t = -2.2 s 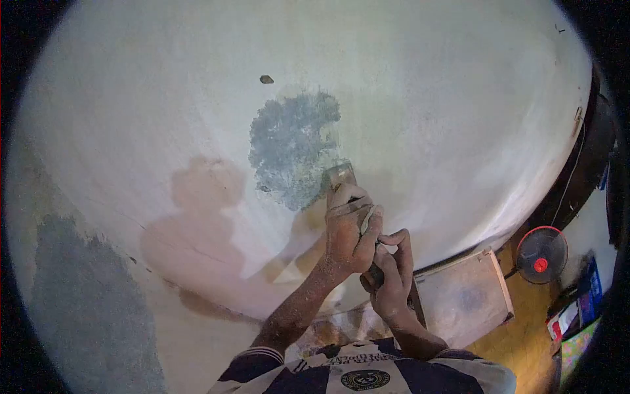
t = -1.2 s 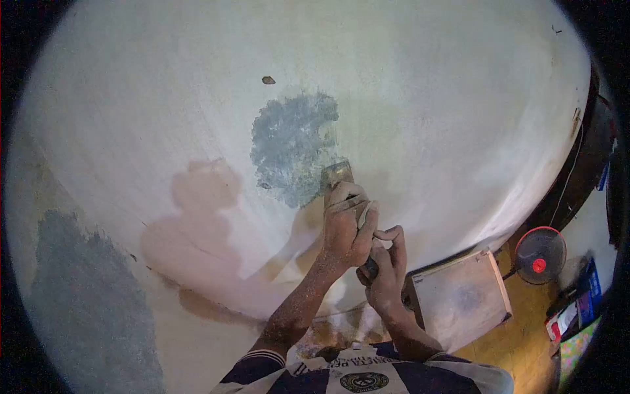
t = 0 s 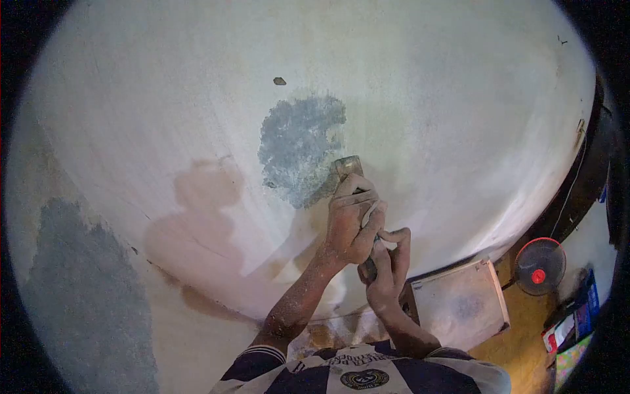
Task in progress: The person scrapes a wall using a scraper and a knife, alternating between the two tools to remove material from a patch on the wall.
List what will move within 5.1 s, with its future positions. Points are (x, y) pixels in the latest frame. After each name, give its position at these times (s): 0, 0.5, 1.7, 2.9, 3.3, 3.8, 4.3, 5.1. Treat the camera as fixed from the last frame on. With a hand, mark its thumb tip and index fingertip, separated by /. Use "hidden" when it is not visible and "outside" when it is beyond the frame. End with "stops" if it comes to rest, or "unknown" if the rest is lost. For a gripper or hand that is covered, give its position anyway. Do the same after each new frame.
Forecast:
metal scraper with dark green handle: (357, 205) (360, 210) (355, 207) (358, 204) (354, 207) (357, 198) (352, 199) (389, 221)
left hand: (379, 212)/(374, 218) (382, 214)/(378, 220) (377, 209)/(372, 211) (381, 209)/(374, 213) (380, 206)/(373, 212) (379, 196)/(373, 203) (378, 195)/(370, 201) (383, 237)/(388, 201)
right hand: (377, 245)/(381, 240) (380, 245)/(384, 242) (380, 238)/(381, 236) (384, 239)/(385, 238) (380, 241)/(382, 238) (383, 233)/(384, 231) (378, 233)/(380, 230) (410, 243)/(411, 227)

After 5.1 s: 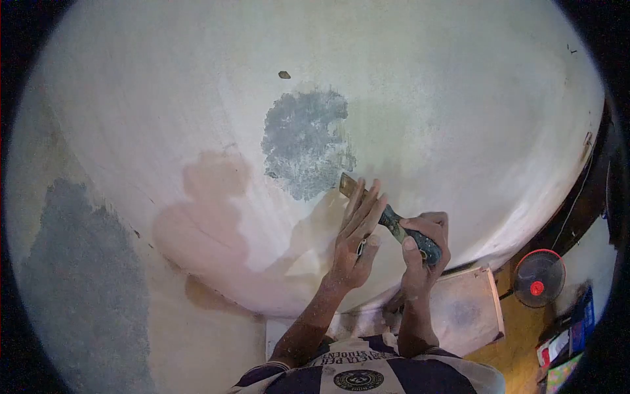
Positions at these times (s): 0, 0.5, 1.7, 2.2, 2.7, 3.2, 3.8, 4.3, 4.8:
metal scraper with dark green handle: (386, 216) (366, 185) (401, 114) (429, 107) (476, 121) (399, 158) (437, 127) (450, 131) (428, 115)
left hand: (379, 232)/(386, 195) (373, 245)/(379, 205) (373, 232)/(376, 191) (356, 230)/(366, 205) (378, 237)/(363, 192) (393, 228)/(355, 173) (407, 209)/(363, 150) (413, 210)/(370, 152) (404, 205)/(362, 149)
right hand: (404, 239)/(407, 223) (413, 205)/(405, 216) (480, 129)/(460, 131) (524, 136)/(514, 116) (515, 122)/(499, 129) (381, 145)/(383, 125) (476, 151)/(464, 166) (461, 99)/(457, 137) (528, 169)/(504, 174)

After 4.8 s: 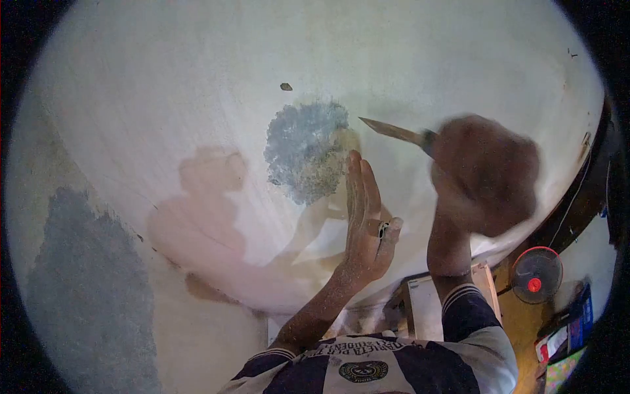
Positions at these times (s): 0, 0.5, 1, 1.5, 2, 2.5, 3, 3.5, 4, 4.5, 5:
metal scraper with dark green handle: (425, 141) (409, 131) (405, 132) (395, 131) (428, 142) (426, 159) (380, 170) (389, 206) (355, 204) (354, 186) (353, 201)
left hand: (401, 215)/(362, 162) (404, 212)/(364, 158) (409, 210)/(372, 154) (420, 223)/(383, 162) (414, 222)/(376, 165) (407, 226)/(369, 172) (407, 240)/(374, 183) (396, 253)/(395, 213) (366, 239)/(375, 214) (359, 215)/(374, 204) (359, 225)/(371, 210)
right hand: (516, 198)/(494, 198) (502, 169)/(477, 173) (476, 146)/(466, 178) (498, 162)/(469, 176) (420, 133)/(414, 133) (436, 145)/(426, 147) (451, 196)/(429, 208) (410, 245)/(412, 237) (373, 239)/(377, 230) (371, 228)/(375, 221) (371, 235)/(373, 228)

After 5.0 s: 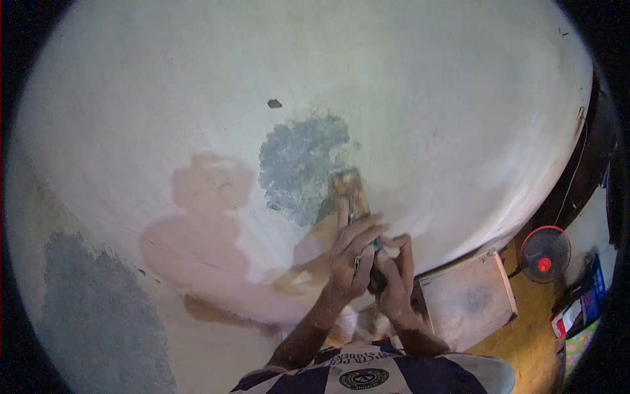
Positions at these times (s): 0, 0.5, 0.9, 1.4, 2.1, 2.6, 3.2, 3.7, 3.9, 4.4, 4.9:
left hand: (370, 245)/(381, 226) (376, 249)/(384, 230) (380, 245)/(388, 235) (384, 250)/(391, 245) (383, 244)/(384, 242) (383, 239)/(382, 237) (387, 234)/(383, 235) (391, 236)/(386, 229) (389, 234)/(384, 230) (389, 242)/(386, 234) (385, 235)/(381, 235)
right hand: (383, 253)/(384, 244) (387, 255)/(385, 247) (391, 251)/(389, 245) (394, 254)/(391, 253) (391, 257)/(390, 255) (389, 253)/(388, 251) (391, 253)/(391, 250) (398, 247)/(396, 249) (395, 250)/(393, 252) (397, 258)/(392, 257) (386, 255)/(386, 251)

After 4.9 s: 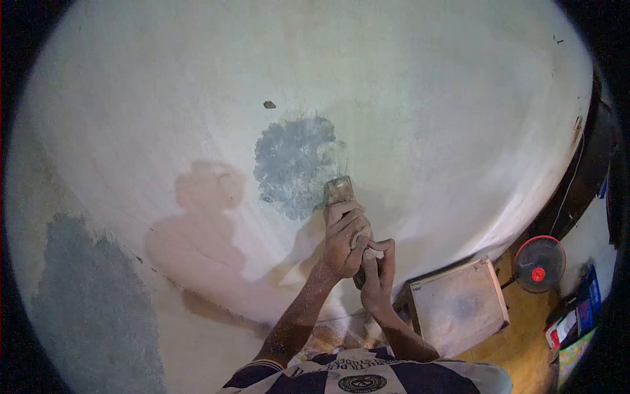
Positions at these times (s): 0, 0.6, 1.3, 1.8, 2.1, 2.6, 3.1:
metal scraper with dark green handle: (348, 221) (347, 212) (348, 217) (348, 205) (347, 204) (340, 208) (338, 215)
left hand: (368, 228)/(365, 230) (367, 217)/(364, 219) (368, 212)/(365, 215) (365, 204)/(367, 217) (362, 204)/(364, 217) (352, 209)/(356, 215) (356, 209)/(357, 220)

